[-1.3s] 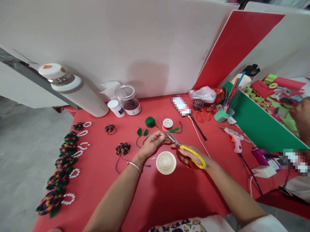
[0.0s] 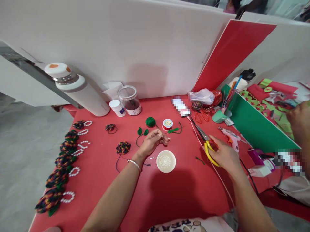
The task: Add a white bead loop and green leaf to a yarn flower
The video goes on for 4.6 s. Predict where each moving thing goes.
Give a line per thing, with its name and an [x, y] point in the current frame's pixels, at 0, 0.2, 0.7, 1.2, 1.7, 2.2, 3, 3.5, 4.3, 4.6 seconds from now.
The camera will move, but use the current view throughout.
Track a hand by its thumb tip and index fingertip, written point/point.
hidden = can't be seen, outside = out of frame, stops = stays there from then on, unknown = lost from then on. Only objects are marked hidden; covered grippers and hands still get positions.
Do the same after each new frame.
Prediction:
white bead loop: [166, 139] [164, 137] [164, 136] [168, 134] [168, 136] [169, 137] [168, 137] [171, 136] [173, 137] [174, 136]
left hand: [162, 134]/[161, 138] [158, 132]/[156, 135] [156, 130]/[156, 134] [168, 140]/[167, 132] [166, 136]/[167, 137] [168, 138]/[169, 139] [165, 137]/[166, 140] [165, 135]/[164, 141] [164, 135]/[164, 137] [159, 131]/[160, 132]
right hand: [205, 146]/[208, 137] [216, 148]/[220, 142] [164, 137]/[159, 134] [166, 135]/[165, 134] [168, 134]/[167, 132] [169, 133]/[167, 132] [164, 139]/[164, 135] [167, 135]/[167, 139] stops

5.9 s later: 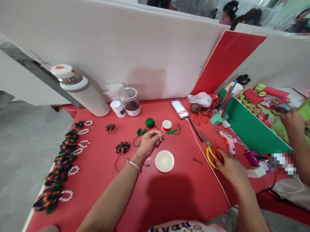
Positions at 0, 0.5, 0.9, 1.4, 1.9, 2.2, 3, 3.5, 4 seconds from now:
scissors with yellow and red handles: [211, 148] [213, 146] [184, 144] [176, 142] stops
right hand: [218, 157]/[216, 149] [219, 153]/[222, 141] [181, 148]/[183, 134] [172, 150]/[173, 134] [172, 150]/[173, 135] [173, 151]/[173, 136] [174, 151]/[174, 137] [174, 150]/[174, 137] [173, 151]/[172, 134]

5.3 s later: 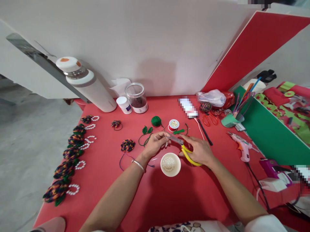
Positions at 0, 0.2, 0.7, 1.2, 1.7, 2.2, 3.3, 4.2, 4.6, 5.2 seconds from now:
scissors with yellow and red handles: [184, 145] [185, 146] [185, 145] [184, 145] [185, 146] [185, 146] [185, 146] [184, 147] [186, 149] [227, 161]
white bead loop: [167, 144] [167, 144] [167, 144] [167, 144] [168, 144] [167, 144] [167, 144] [166, 146] [166, 146] [168, 137]
right hand: [179, 153]/[179, 134] [180, 153]/[181, 136] [180, 152]/[181, 136] [179, 151]/[181, 135] [179, 153]/[180, 135] [180, 152]/[181, 136] [180, 153]/[181, 137] [180, 156]/[180, 139] [182, 154]/[182, 142] [232, 166]/[235, 158]

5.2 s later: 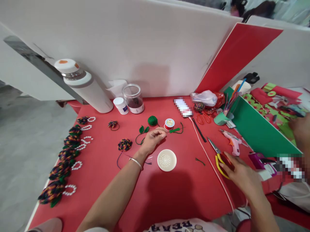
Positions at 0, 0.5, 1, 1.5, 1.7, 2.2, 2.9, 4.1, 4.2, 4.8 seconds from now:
white bead loop: [164, 135] [166, 134] [168, 136] [171, 136] [172, 134] [171, 134] [169, 135] [180, 141] [180, 140] [174, 145]
paper cup of white beads: [167, 160] [167, 160] [167, 160] [167, 160] [167, 160] [167, 160] [167, 160] [166, 104] stops
left hand: [166, 135]/[166, 135] [166, 135]/[165, 137] [166, 132]/[163, 137] [166, 132]/[163, 138] [166, 132]/[163, 136] [168, 134]/[163, 136] [128, 143]/[128, 143] unknown
right hand: [224, 160]/[227, 152] [164, 137]/[163, 132] [165, 137]/[164, 138] [165, 135]/[165, 137] [166, 133]/[166, 136] [166, 133]/[165, 135] [165, 136]/[164, 137] [176, 140]/[173, 141] [175, 140]/[173, 141] [171, 145]/[169, 145]

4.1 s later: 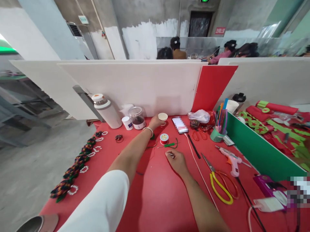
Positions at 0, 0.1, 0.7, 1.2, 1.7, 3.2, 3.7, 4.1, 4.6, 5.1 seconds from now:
white bead loop: [172, 155] [172, 154] [166, 158] [170, 157] [168, 157] [166, 158] [166, 158] [167, 159] [169, 172] hidden
multicolored yarn flower: hidden hidden [124, 155] [145, 158] [155, 157] [158, 160] stops
needle threaded with dark yarn: [143, 166] [143, 166] [143, 166] [143, 166] [143, 166] [143, 166] [143, 166] [139, 167] [139, 161] [135, 163]
right hand: [167, 153]/[166, 155] [167, 153]/[165, 154] [162, 158]/[161, 158] [163, 156]/[163, 157] [162, 155]/[161, 157] [167, 157]/[169, 154] [168, 159]/[168, 158] [168, 158]/[170, 160] [168, 182]/[173, 184] [158, 184]/[161, 184]

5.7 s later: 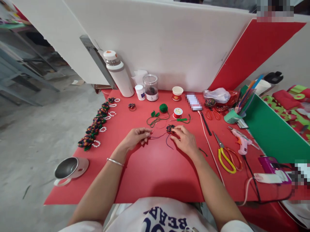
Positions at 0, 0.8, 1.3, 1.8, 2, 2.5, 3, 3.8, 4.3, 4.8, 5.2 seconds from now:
scissors with yellow and red handles: [223, 149] [222, 149] [221, 154] [175, 156] [173, 153] [173, 148] [173, 148] [172, 148] [177, 146] [220, 146] [218, 145]
multicolored yarn flower: [170, 130] [169, 130] [169, 130] [169, 130] [169, 130] [169, 134] [167, 134] stops
needle threaded with dark yarn: [151, 132] hidden hidden [147, 127] [146, 127] [148, 125] [149, 128] [150, 129] [149, 127] [149, 129] [150, 129]
left hand: [151, 134]/[151, 132] [165, 135]/[163, 134] [162, 135]/[162, 136] [160, 133]/[161, 136] [160, 132]/[161, 135] [161, 133]/[161, 136] [163, 135]/[167, 137] [163, 138]/[166, 141] [161, 132]/[163, 136] [146, 131]/[148, 130] [148, 137]/[148, 139]
right hand: [172, 136]/[171, 130] [226, 159]/[225, 151] [211, 157]/[216, 147] [175, 151]/[168, 156] [173, 148]/[166, 154] [172, 144]/[166, 148] [174, 143]/[166, 149] [172, 142]/[166, 151] [180, 143]/[171, 147] [220, 149]/[227, 143] [162, 137]/[160, 138]

